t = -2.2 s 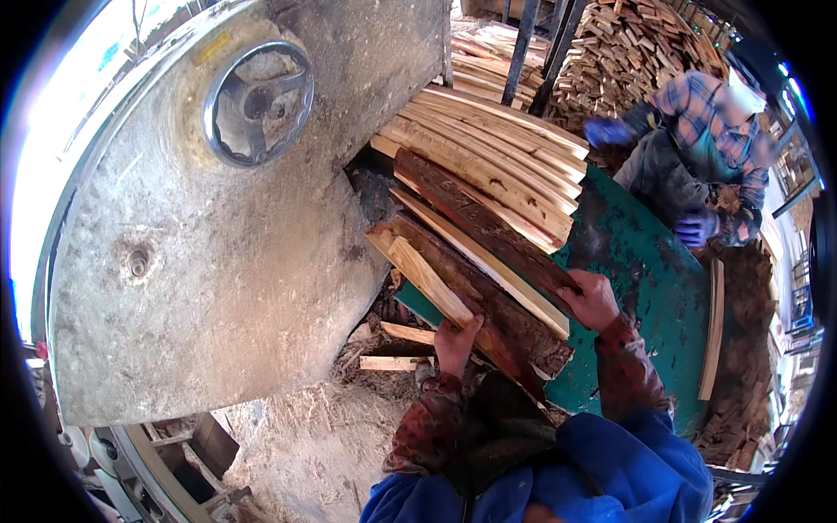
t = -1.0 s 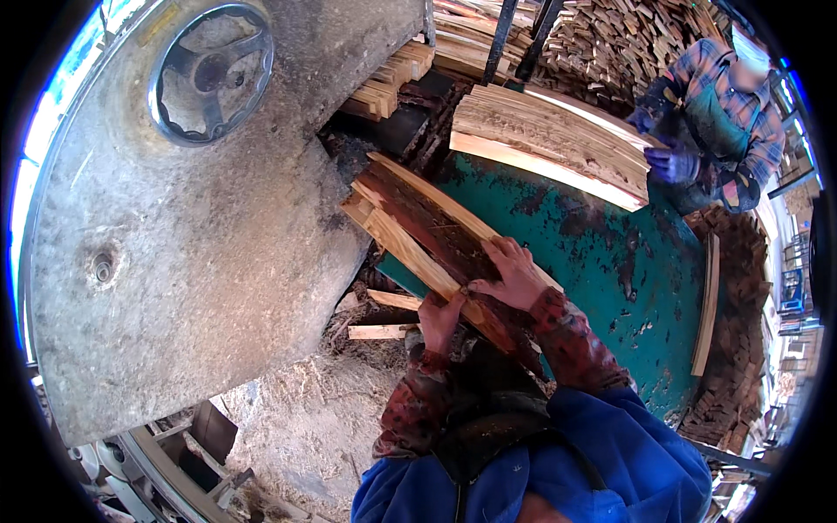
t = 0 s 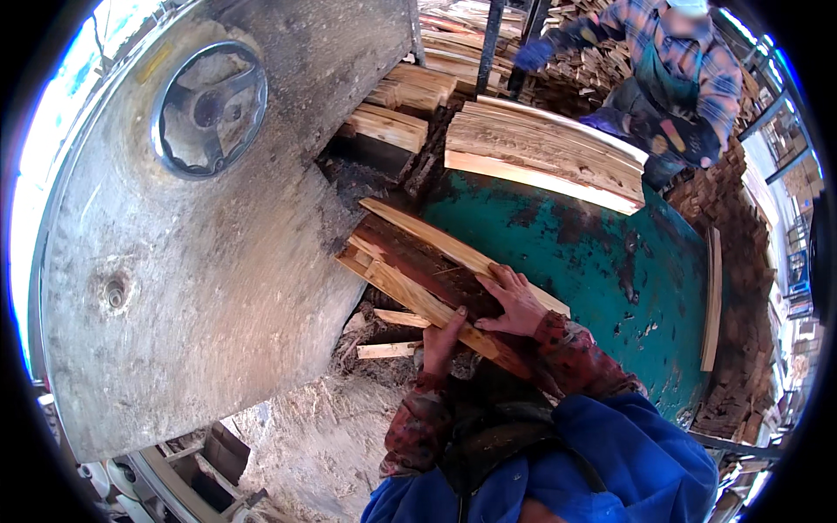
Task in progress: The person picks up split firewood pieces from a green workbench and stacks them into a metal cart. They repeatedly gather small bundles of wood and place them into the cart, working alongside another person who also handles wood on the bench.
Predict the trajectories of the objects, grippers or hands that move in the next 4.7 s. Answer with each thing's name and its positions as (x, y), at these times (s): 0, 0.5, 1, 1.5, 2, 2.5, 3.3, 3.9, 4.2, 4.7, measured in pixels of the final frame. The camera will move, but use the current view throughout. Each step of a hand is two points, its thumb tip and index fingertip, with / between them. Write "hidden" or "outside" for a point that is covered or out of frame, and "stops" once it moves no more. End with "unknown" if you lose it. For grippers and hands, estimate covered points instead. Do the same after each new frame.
bundle of bark-covered wood slabs: (442, 285) (435, 286) (428, 285) (426, 282) (428, 279) (425, 282) (423, 280) (422, 280) (437, 272) (426, 262)
reddish-brown bark slab: hidden hidden hidden hidden hidden hidden (360, 134) (365, 132) (403, 131) (402, 124)
left hand: (460, 310)/(457, 309) (464, 310)/(463, 311) (473, 314)/(470, 318) (475, 315)/(476, 319) (477, 320)/(477, 324) (475, 317)/(475, 324) (476, 321)/(476, 323) (469, 312)/(473, 311) (476, 308)/(474, 305) (475, 297)/(469, 291)
right hand: (479, 324)/(480, 277) (452, 256)/(456, 229) (379, 175)/(384, 154) (357, 142)/(370, 131) (357, 132)/(364, 131) (359, 136)/(373, 135) (372, 144)/(378, 130) (378, 139)/(382, 126) (411, 138)/(404, 128) (415, 125)/(417, 114)

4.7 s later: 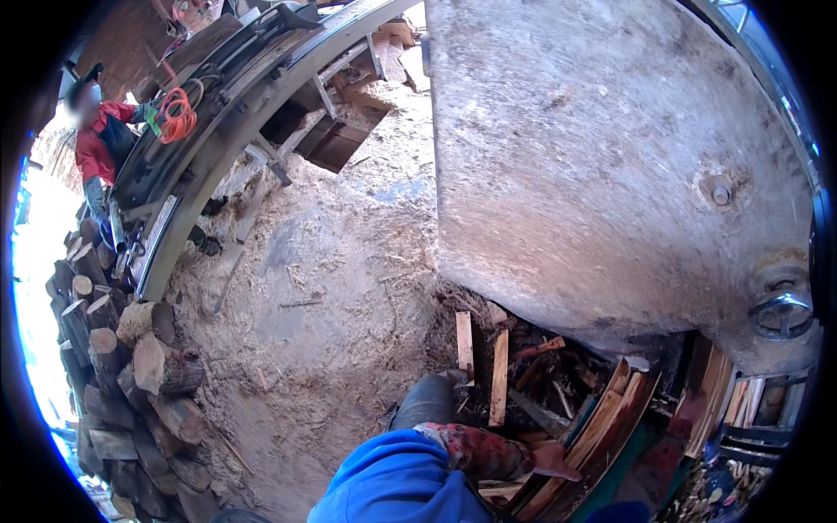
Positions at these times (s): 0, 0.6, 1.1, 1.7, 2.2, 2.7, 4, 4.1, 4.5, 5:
bundle of bark-covered wood slabs: (604, 431) (586, 454) (585, 446) (584, 444) (578, 454) (576, 456) (554, 464) (552, 465) (531, 467) (510, 465)
reddish-brown bark slab: (693, 379) (687, 394) (686, 383) (679, 390) (621, 454) (607, 460) (580, 479) (578, 481) (555, 483) (528, 481)
left hand: (576, 479)/(570, 465) (570, 485)/(561, 477) (562, 476)/(553, 471) (563, 473)/(555, 467) (560, 470)/(549, 462) (566, 467)/(554, 456) (550, 451)/(546, 453) (551, 450)/(547, 454) (545, 449)/(535, 449) (532, 441)/(515, 442)
right hand: (691, 392)/(698, 391) (675, 421)/(684, 420) (667, 423)/(677, 424) (658, 423)/(668, 418) (588, 515)/(581, 517) (565, 499)/(583, 498) (518, 495)/(523, 502) (519, 495)/(524, 502) (511, 492)/(506, 492) (484, 480)/(494, 485)

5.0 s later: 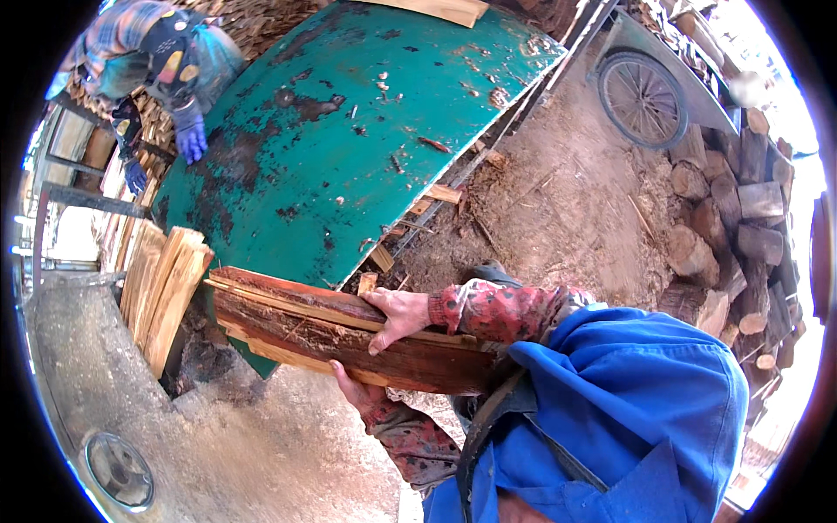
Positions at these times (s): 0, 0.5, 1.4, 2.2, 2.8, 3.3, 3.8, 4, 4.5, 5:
bundle of bark-covered wood slabs: (347, 333) (378, 293) (534, 145) (636, 116) (656, 91) (676, 86) (679, 66) (683, 57) (680, 47) (680, 47)
reddish-brown bark slab: (327, 298) (365, 251) (554, 123) (651, 116) (670, 99) (686, 91) (690, 75) (695, 66) (692, 60) (692, 60)
left hand: (325, 363)/(343, 339) (382, 340)/(391, 308) (566, 206)/(548, 183) (680, 145)/(660, 131) (682, 97)/(672, 96) (703, 88)/(694, 84) (704, 68)/(698, 67) (702, 51)/(698, 51) (683, 38)/(677, 35) (675, 53)/(672, 50)
right hand: (375, 352)/(365, 301) (472, 323)/(453, 247) (626, 249)/(645, 195) (698, 179)/(704, 162) (705, 119)/(710, 121) (716, 108)/(718, 108) (714, 84)/(716, 84) (713, 64)/(715, 67) (696, 61)/(700, 65) (702, 92)/(711, 98)

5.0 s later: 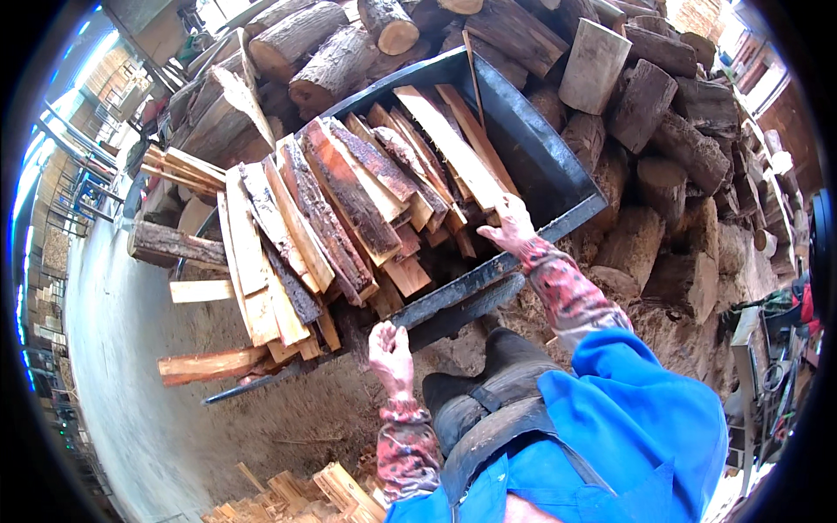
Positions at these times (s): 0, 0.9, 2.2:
flat slab with grey bark and a pale cut face: (454, 149) (477, 180) (537, 177)
left hand: (401, 330)/(386, 323) (488, 230)/(477, 226) (543, 191)/(532, 184)
right hand: (480, 230)/(495, 200) (515, 251)/(503, 253) (530, 173)/(538, 150)

